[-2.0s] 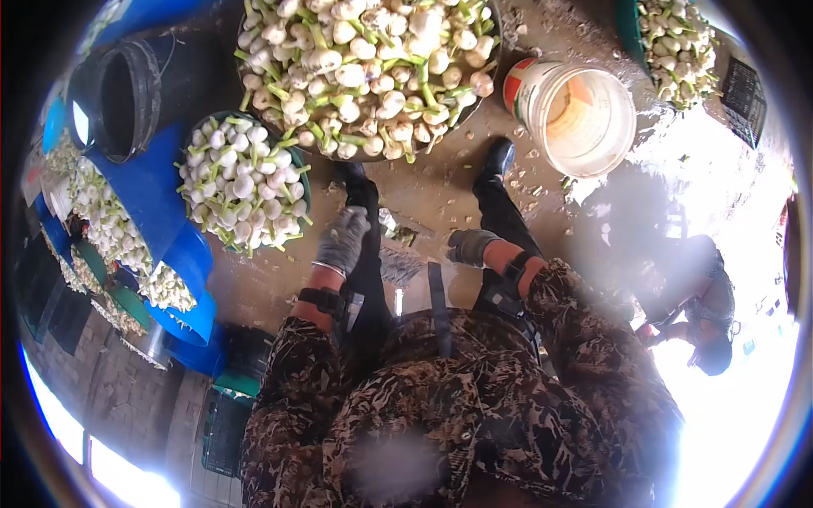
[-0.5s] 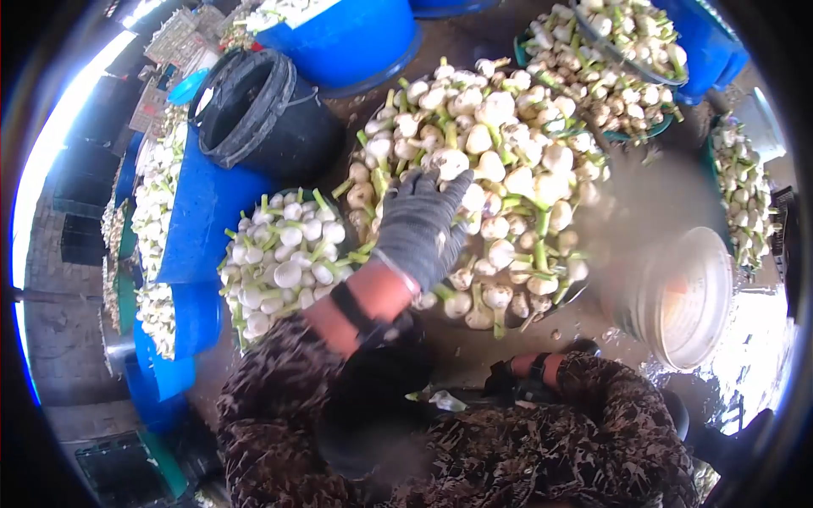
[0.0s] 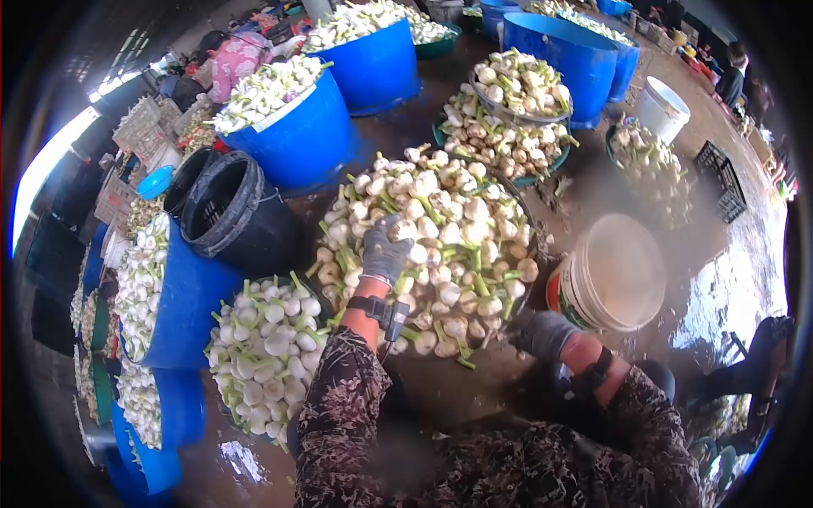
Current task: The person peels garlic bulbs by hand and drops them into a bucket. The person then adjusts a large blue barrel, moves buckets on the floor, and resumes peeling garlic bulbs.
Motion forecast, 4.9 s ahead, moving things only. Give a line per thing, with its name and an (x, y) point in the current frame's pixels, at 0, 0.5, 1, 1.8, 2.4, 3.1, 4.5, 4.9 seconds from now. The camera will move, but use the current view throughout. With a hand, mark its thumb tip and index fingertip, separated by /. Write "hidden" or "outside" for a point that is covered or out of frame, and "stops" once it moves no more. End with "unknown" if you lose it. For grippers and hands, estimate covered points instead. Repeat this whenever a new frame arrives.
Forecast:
garlic bulb: (401, 230) (460, 303) (492, 281) (498, 327) (521, 334) (485, 312) hidden hidden
garlic bulb: (527, 269) (527, 269) (527, 269) (527, 269) (527, 269) (527, 269) (507, 312) (504, 321)
small knife: hidden (491, 300) (517, 280) hidden hidden hidden (541, 309) (545, 310)
left hand: (411, 239)/(399, 216) (473, 314)/(453, 289) (495, 290)/(490, 268) (510, 342)/(506, 306) (521, 356)/(528, 302) (489, 306)/(487, 290) (518, 323)/(516, 303) (519, 334)/(508, 312)
right hand: (511, 340)/(514, 332) (494, 304)/(497, 298) (532, 279)/(533, 275) (514, 317)/(520, 311) (537, 325)/(531, 324) (533, 346)/(545, 330) (549, 315)/(553, 307) (543, 323)/(549, 321)

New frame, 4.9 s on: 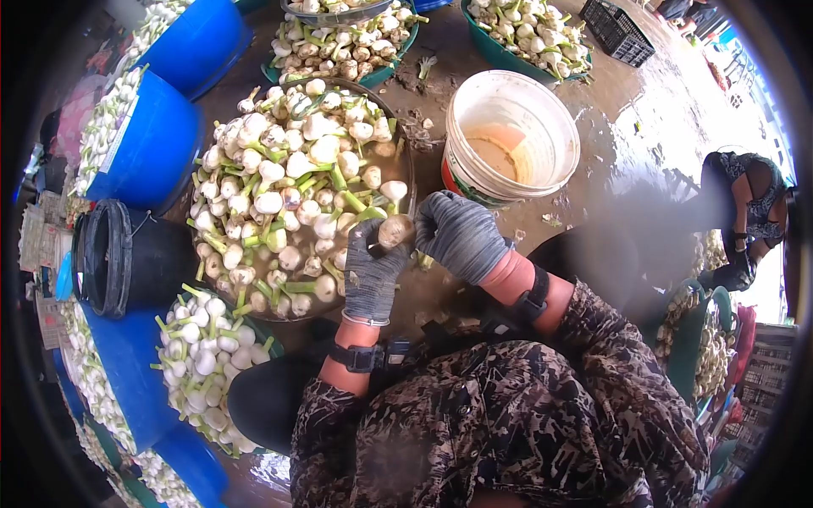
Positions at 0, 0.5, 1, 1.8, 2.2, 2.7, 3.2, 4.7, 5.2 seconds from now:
garlic bulb: (395, 231) (390, 236) (389, 242) (400, 268) (406, 262) (351, 245) hidden hidden hidden
garlic bulb: (394, 190) (394, 190) (394, 190) (394, 190) (394, 190) (394, 190) (394, 190) (376, 228) (370, 235)
small knife: (416, 205) (421, 204) (426, 203) (419, 221) (423, 211) hidden hidden (392, 221) hidden
left hand: (406, 243)/(382, 223) (395, 247)/(376, 225) (390, 248)/(388, 214) (425, 285)/(401, 225) (423, 277)/(414, 235) (345, 242)/(347, 227) (359, 241)/(357, 230) (375, 237)/(364, 217) (355, 248)/(366, 227)
right hand: (424, 220)/(430, 215) (413, 226)/(420, 221) (436, 202)/(434, 192) (418, 261)/(421, 248) (422, 238)/(428, 237) (419, 269)/(420, 238) (405, 161)/(425, 154) (402, 228)/(404, 218) (442, 192)/(446, 186)

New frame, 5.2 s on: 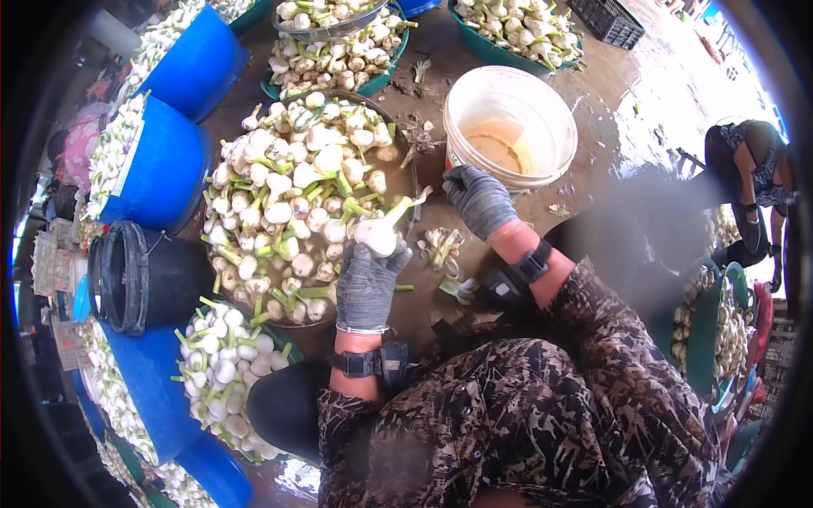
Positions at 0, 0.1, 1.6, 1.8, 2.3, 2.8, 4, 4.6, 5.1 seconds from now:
garlic bulb: (377, 236) (375, 236) (410, 248) (410, 251) (449, 172) hidden hidden hidden hidden
small knife: hidden hidden (420, 207) (420, 208) hidden hidden hidden hidden (400, 218)
left hand: (361, 247)/(370, 227) (356, 247)/(366, 228) (421, 264)/(406, 228) (411, 258)/(407, 234) (399, 248)/(386, 225) (370, 243)/(366, 229) (389, 243)/(378, 218) (390, 243)/(382, 222) (400, 244)/(393, 223)
right hand: (441, 188)/(445, 182) (432, 192)/(434, 183) (428, 222)/(435, 222) (442, 236)/(449, 231) (441, 167)/(449, 155) (377, 146)/(366, 129) (432, 194)/(439, 195) (405, 227)/(410, 221) (419, 221)/(422, 222)

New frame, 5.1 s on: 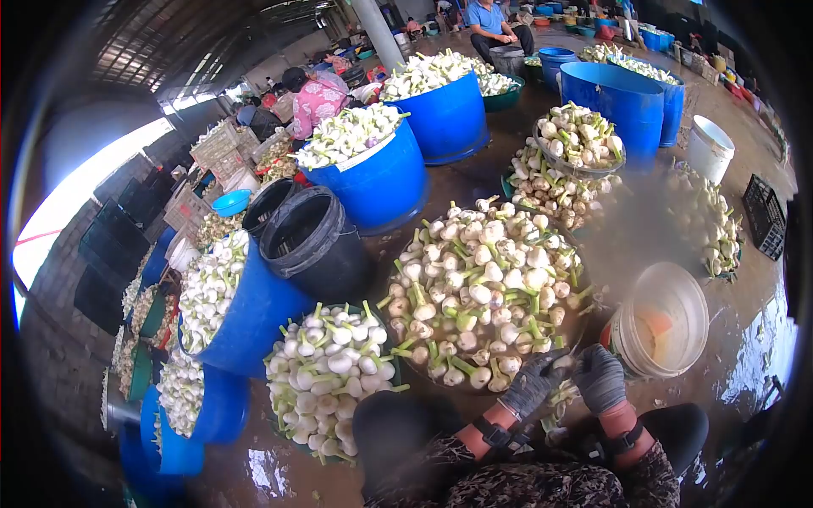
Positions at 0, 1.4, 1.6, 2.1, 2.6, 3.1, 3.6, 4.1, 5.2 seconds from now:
garlic bulb: (560, 363) (563, 384) (562, 378) (556, 354) hidden hidden hidden hidden hidden
garlic bulb: hidden hidden hidden hidden hidden (555, 299) (556, 348) (562, 362) (567, 356)
left hand: (564, 368)/(566, 353) (563, 399)/(576, 354) (563, 391)/(565, 354) (561, 359)/(555, 335) (539, 356)/(539, 344) (523, 348)/(517, 333) (553, 355)/(551, 339) (564, 367)/(564, 352) (559, 357)/(564, 341)
right hand: (582, 360)/(584, 362) (572, 373)/(576, 374) (575, 376)/(580, 372) (570, 387)/(578, 372) (578, 301)/(586, 293) (555, 307)/(562, 289) (571, 364)/(578, 343) (582, 361)/(587, 359) (603, 351)/(605, 351)

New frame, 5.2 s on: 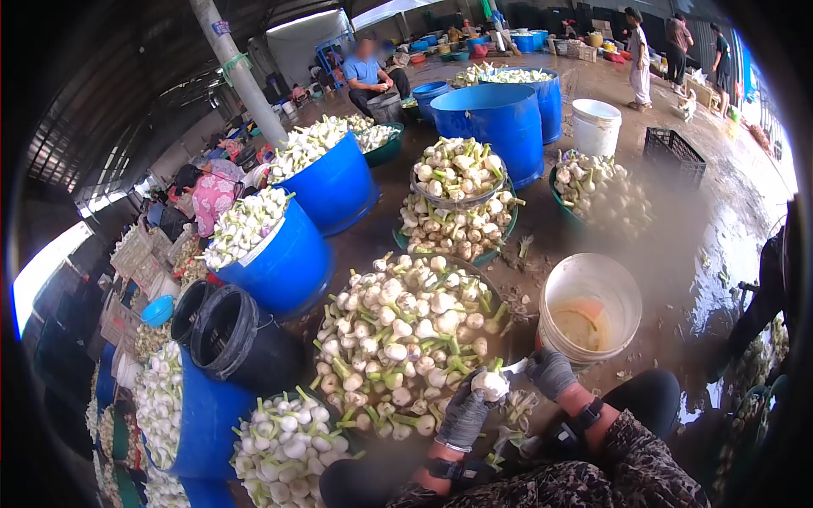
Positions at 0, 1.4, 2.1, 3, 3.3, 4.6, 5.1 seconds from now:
garlic bulb: (489, 385) (498, 404) (488, 395) hidden hidden hidden hidden
garlic bulb: hidden hidden hidden hidden (492, 325) (484, 375) (489, 377)
left hand: (480, 389)/(483, 372) (508, 419)/(503, 381) (484, 390)/(489, 381) (473, 389)/(473, 378) (467, 381)/(474, 376) (481, 379)/(480, 365) (488, 382)/(482, 368)
right hand: (531, 363)/(533, 362) (506, 395)/(510, 395) (518, 394)/(526, 389) (497, 311)/(491, 296) (501, 323)/(504, 318) (528, 351)/(532, 351) (515, 360)/(519, 358)

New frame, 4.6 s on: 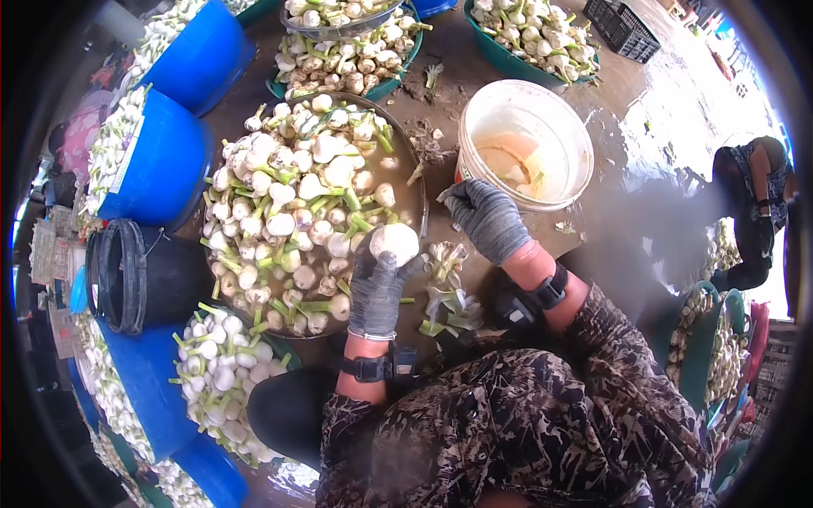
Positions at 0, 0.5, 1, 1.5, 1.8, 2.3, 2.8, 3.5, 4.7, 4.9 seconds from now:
garlic bulb: (394, 244) (400, 246) (402, 248) (416, 260) (412, 261) (369, 250) hidden hidden hidden hidden
large garlic bulb: (339, 171) (339, 171) (339, 171) (339, 171) (339, 171) (339, 171) (339, 171) (377, 214) (390, 245) (376, 247)
left hand: (390, 252)/(385, 228) (399, 256)/(390, 233) (399, 253)/(404, 227) (432, 282)/(414, 234) (424, 275)/(406, 236) (345, 248)/(367, 239) (368, 257)/(373, 243) (342, 253)/(371, 240) (382, 268)/(379, 241) (361, 269)/(374, 244)
right hand: (452, 202)/(457, 203) (435, 217)/(440, 214) (425, 246)/(421, 234) (430, 235)/(434, 229) (425, 240)/(427, 235) (422, 281)/(428, 251) (414, 166)/(426, 149) (393, 232)/(393, 214) (438, 217)/(447, 217) (456, 212)/(461, 203)

